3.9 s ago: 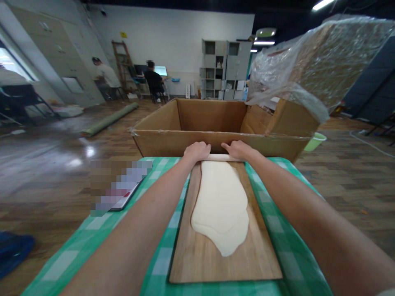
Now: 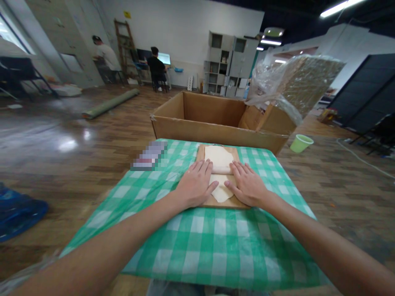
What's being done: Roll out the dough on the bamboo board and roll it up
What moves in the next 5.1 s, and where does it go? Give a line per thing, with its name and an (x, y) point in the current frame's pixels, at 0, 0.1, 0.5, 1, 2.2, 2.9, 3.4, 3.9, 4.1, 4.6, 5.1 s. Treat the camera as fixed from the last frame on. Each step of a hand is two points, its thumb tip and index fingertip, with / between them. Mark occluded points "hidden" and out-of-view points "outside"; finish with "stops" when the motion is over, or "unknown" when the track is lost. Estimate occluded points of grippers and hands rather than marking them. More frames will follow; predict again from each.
wooden rolling pin: (221, 170) (221, 173) (220, 177) (218, 177) (223, 194) (225, 201) (224, 202) (242, 147) (244, 147) (242, 150) (249, 149)
left hand: (218, 182)/(214, 164) (218, 188)/(214, 167) (215, 204)/(215, 176) (217, 185)/(213, 180) (222, 221)/(222, 188) (205, 207)/(220, 200) (206, 206)/(224, 203) (205, 158)/(205, 150) (205, 155)/(204, 150) (217, 155)/(209, 151) (226, 133)/(218, 131)
right hand: (225, 183)/(231, 165) (225, 189)/(231, 167) (228, 208)/(232, 176) (223, 174)/(219, 168) (223, 225)/(226, 189) (229, 246)/(229, 204) (235, 229)/(231, 199) (243, 163)/(248, 169) (241, 155)/(243, 165) (241, 164)/(241, 169) (246, 160)/(246, 168)

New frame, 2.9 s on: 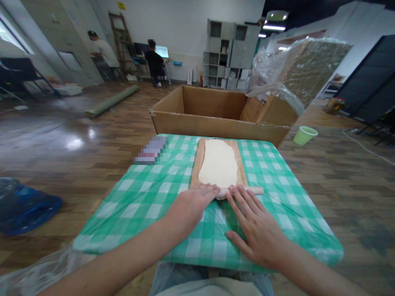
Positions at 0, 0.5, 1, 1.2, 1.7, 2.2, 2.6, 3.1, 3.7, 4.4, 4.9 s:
wooden rolling pin: (225, 192) (223, 193) (241, 140) (243, 139) (241, 143) (249, 141) (256, 139) (252, 140) (250, 140) (248, 141) (247, 142)
flat sheet of dough: (218, 166) (219, 166) (218, 170) (218, 169) (216, 170) (220, 161) (228, 142) (219, 168) stops
left hand: (206, 198)/(220, 191) (207, 197)/(223, 194) (205, 152)/(204, 144) (205, 149)/(204, 144) (217, 149)/(210, 144) (225, 126)/(217, 124) (222, 154)/(223, 153) (222, 169)/(224, 160) (231, 153)/(225, 143) (234, 159)/(228, 150) (240, 170)/(238, 158)
right hand: (229, 234)/(228, 195) (234, 218)/(230, 190) (243, 155)/(248, 162) (241, 148)/(243, 158) (240, 156)/(241, 162) (246, 152)/(246, 161) (252, 149)/(251, 158) (249, 151)/(249, 161) (248, 152)/(248, 162) stops

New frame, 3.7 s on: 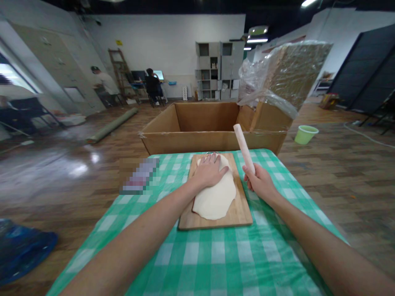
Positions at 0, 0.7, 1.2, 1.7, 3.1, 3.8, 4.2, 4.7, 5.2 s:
wooden rolling pin: (245, 152) (242, 153) (242, 154) (241, 154) (241, 153) (221, 174) (220, 177) (217, 175) (217, 173)
left hand: (227, 168)/(220, 157) (230, 175)/(224, 165) (238, 188)/(235, 173) (238, 191)/(237, 184) (226, 180)/(229, 165) (194, 158)/(199, 159) (205, 165)/(203, 173) (203, 168)/(199, 174) (211, 168)/(209, 165)
right hand: (244, 166)/(246, 177) (242, 168)/(247, 177) (242, 168)/(247, 177) (242, 169)/(246, 177) (242, 169)/(246, 177) (234, 183)/(236, 180) (233, 185)/(234, 181) (233, 179)/(230, 171) (225, 168)/(222, 163)

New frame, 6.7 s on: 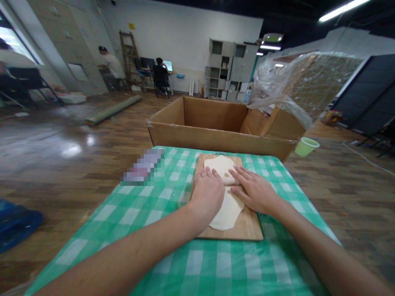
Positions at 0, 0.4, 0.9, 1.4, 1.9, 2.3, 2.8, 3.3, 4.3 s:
wooden rolling pin: (227, 181) (227, 178) (227, 178) (227, 176) (224, 178) (228, 175) (226, 180) (225, 169) (226, 168)
left hand: (218, 185)/(216, 170) (230, 183)/(223, 176) (230, 180)/(225, 171) (222, 172)/(218, 166) (226, 184)/(217, 165) (225, 172)/(219, 160) (235, 190)/(215, 170) (225, 163)/(220, 161) (225, 160)/(214, 162)
right hand: (232, 189)/(229, 171) (233, 184)/(231, 171) (234, 181)/(232, 171) (236, 179)/(233, 170) (236, 182)/(233, 171) (238, 171)/(233, 167) (234, 185)/(235, 168) (230, 164)/(229, 161) (226, 159)/(231, 162)

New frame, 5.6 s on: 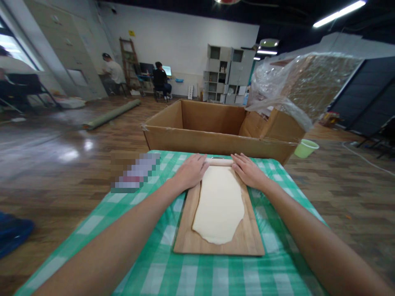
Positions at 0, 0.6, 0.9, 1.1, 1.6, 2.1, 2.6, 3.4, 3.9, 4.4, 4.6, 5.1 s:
wooden rolling pin: (220, 162) (222, 167) (223, 162) (239, 151) (236, 151) (236, 145) (224, 155) (224, 158) (225, 158) (229, 150) (233, 145) (225, 152)
left hand: (208, 163)/(208, 157) (213, 171)/(210, 168) (211, 170)/(205, 157) (212, 169)/(206, 161) (212, 171)/(211, 163) (217, 167)/(221, 165) (214, 175)/(220, 174) (204, 171)/(206, 174) (209, 173)/(215, 171) (212, 166)/(212, 164) (209, 164)/(207, 163) (216, 171)/(218, 169)
right hand: (234, 166)/(230, 156) (234, 172)/(236, 173) (241, 164)/(244, 165) (252, 160)/(256, 163) (250, 162)/(252, 164) (233, 164)/(232, 160) (233, 173)/(229, 171) (235, 174)/(233, 175) (233, 175)/(229, 172) (232, 168)/(233, 168) (235, 162)/(238, 168) (231, 163)/(235, 173)

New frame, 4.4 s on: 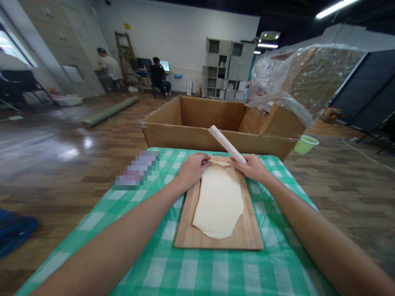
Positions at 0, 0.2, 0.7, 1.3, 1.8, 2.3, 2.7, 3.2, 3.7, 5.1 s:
wooden rolling pin: (229, 146) (233, 141) (224, 148) (221, 158) (220, 167) (221, 166) (221, 160) (220, 162) (211, 175) (222, 191)
left hand: (211, 163)/(211, 160) (208, 161)/(206, 160) (215, 167)/(218, 166) (223, 177)/(221, 165) (212, 161)/(213, 156) (216, 160)/(212, 152) (214, 154)/(215, 153) (215, 157)/(214, 155) (213, 157)/(203, 163) (215, 168)/(219, 170)
right hand: (232, 164)/(233, 164) (234, 159)/(238, 164) (231, 159)/(234, 169) (227, 165)/(224, 160) (227, 165)/(232, 167) (227, 164)/(226, 162) (228, 157)/(224, 151) unknown

